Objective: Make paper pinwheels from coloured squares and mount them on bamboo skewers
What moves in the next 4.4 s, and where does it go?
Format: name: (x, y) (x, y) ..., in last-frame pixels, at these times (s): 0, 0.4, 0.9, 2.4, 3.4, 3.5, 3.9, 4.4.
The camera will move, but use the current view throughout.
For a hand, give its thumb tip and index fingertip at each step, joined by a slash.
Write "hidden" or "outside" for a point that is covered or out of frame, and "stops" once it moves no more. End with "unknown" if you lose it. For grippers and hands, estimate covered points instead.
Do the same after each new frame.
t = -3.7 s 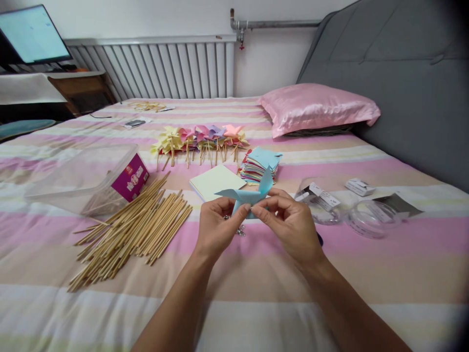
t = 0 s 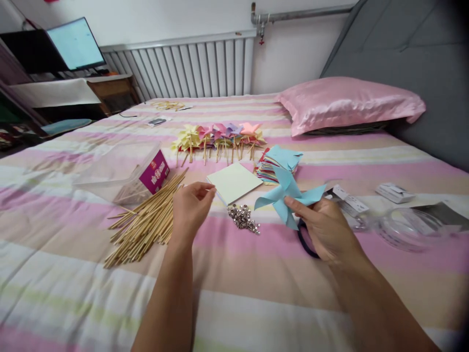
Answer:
light blue paper pinwheel: (287, 197) (286, 197) (286, 198) (260, 224) (259, 224) (260, 224) (260, 228) (260, 230)
left hand: (218, 192)/(217, 189) (199, 219)/(197, 216) unknown
right hand: (285, 197)/(287, 198) (285, 197)/(288, 201) (283, 199)/(285, 199) (275, 217)/(269, 218) (274, 218)/(270, 219) (273, 219)/(270, 219) (273, 220)/(269, 222) (271, 221)/(269, 224)

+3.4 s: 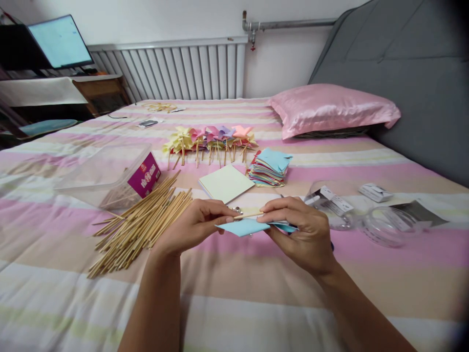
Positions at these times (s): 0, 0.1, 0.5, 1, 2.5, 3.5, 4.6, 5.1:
light blue paper pinwheel: (249, 227) (249, 227) (250, 231) (249, 233) (266, 201) (262, 179) (223, 225) (215, 231)
bamboo skewer: (241, 216) (241, 217) (241, 219) (240, 220) (242, 212) (245, 203) (222, 258) (213, 267)
left hand: (239, 221)/(243, 224) (239, 221)/(241, 224) (236, 223)/(241, 226) (235, 225)/(241, 228) (240, 216)/(240, 227) (247, 210)/(249, 216) (227, 280)/(230, 264) (222, 289)/(225, 280)
right hand: (263, 221)/(259, 222) (262, 221)/(259, 222) (263, 223)/(258, 225) (260, 224)/(258, 227) (272, 200)/(276, 189) (275, 194)/(272, 198) (271, 261)/(269, 258) (265, 267)/(272, 262)

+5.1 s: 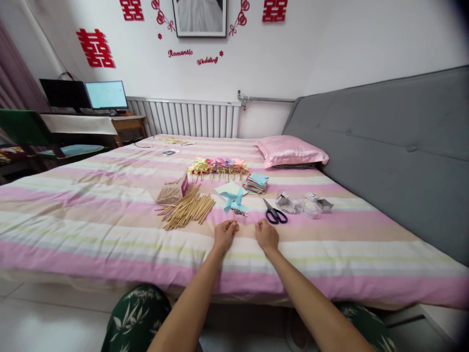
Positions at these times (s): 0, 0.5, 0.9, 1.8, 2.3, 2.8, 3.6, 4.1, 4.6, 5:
light blue paper pinwheel: (234, 200) (235, 201) (235, 201) (236, 200) (236, 202) (238, 202) (238, 200) (244, 185) (254, 197) (257, 201)
bamboo skewer: (234, 216) (234, 217) (234, 217) (234, 215) (235, 217) (236, 216) (236, 215) (243, 199) (253, 213) (255, 217)
left hand: (238, 222)/(238, 223) (236, 221)/(238, 224) (237, 221)/(238, 223) (238, 221)/(239, 220) (239, 221)/(240, 224) (239, 220)/(240, 224) (241, 221)/(240, 224) (247, 208)/(246, 212) (257, 220)/(254, 225) (258, 224)/(256, 229)

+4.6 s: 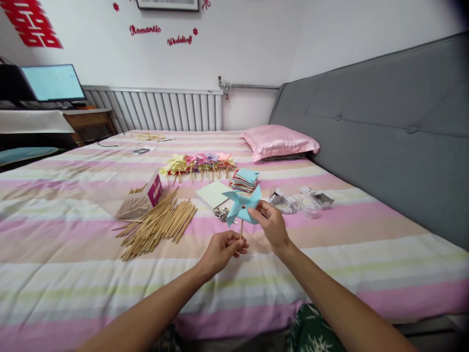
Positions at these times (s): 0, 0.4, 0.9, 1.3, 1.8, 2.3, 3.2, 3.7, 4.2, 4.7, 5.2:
light blue paper pinwheel: (243, 206) (247, 211) (247, 211) (241, 205) (237, 202) (242, 204) (245, 210) (244, 209) (244, 208) (246, 212) (247, 215)
left hand: (248, 240)/(245, 244) (250, 246)/(248, 250) (250, 244)/(248, 248) (245, 238)/(243, 242) (245, 237)/(243, 240) (247, 241)/(246, 245) (229, 236)/(234, 236) (227, 235)/(232, 235) (230, 237)/(234, 239) stops
right hand: (249, 208)/(246, 206) (247, 213)/(250, 215) (247, 212)/(251, 215) (251, 208)/(250, 205) (241, 220)/(245, 214) (244, 217)/(244, 217) (256, 216)/(254, 214) (261, 219)/(254, 210) (254, 216)/(250, 207) (263, 212)/(254, 205) (260, 211)/(255, 209)

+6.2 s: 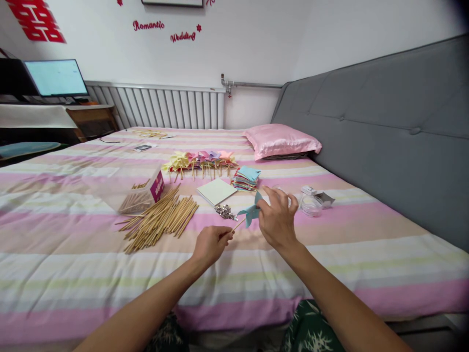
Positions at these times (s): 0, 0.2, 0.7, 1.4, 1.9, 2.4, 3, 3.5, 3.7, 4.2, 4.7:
light blue paper pinwheel: (252, 210) (248, 206) (238, 195) (238, 202) (237, 202) (241, 204) (229, 196) (247, 205) (248, 207) (251, 208) (253, 207)
bamboo skewer: (238, 225) (236, 222) (233, 217) (234, 217) (233, 222) (236, 218) (228, 217) (240, 227) stops
left hand: (232, 234)/(236, 236) (233, 233)/(236, 236) (238, 231)/(234, 234) (234, 237)/(232, 238) (233, 237)/(232, 238) (233, 239)/(233, 239) (235, 226)/(232, 229) (244, 237)/(240, 241) (245, 240)/(241, 244) (243, 243)/(242, 242) (241, 241)/(240, 242)
right hand: (263, 209)/(257, 208) (265, 208)/(255, 199) (235, 221)/(234, 205) (228, 227)/(235, 214) (229, 226)/(234, 214) (229, 226)/(241, 199) (238, 220)/(243, 202) (249, 208)/(247, 209) (249, 208)/(248, 212) (251, 207)/(251, 212) (254, 206)/(254, 210)

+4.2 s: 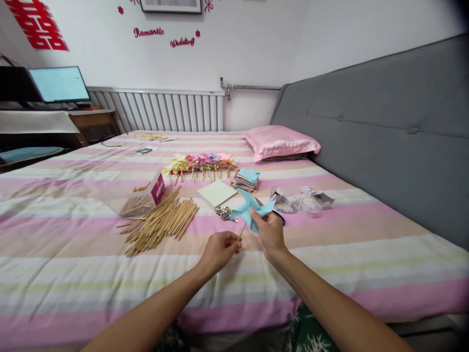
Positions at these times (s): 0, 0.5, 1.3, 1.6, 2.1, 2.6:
light blue paper pinwheel: (251, 209) (252, 209) (240, 199) (240, 199) (227, 193) (188, 168)
bamboo skewer: (242, 231) (242, 231) (235, 223) (236, 223) (224, 214) (190, 186)
left hand: (242, 245)/(242, 244) (241, 243)/(240, 243) (237, 235)/(235, 238) (237, 235)/(236, 237) (228, 225)/(226, 227) (195, 192)/(193, 195)
right hand: (251, 209)/(250, 214) (253, 208)/(254, 211) (253, 207)/(250, 207) (251, 210)/(248, 212) (249, 211)/(245, 213) (245, 226)/(243, 229)

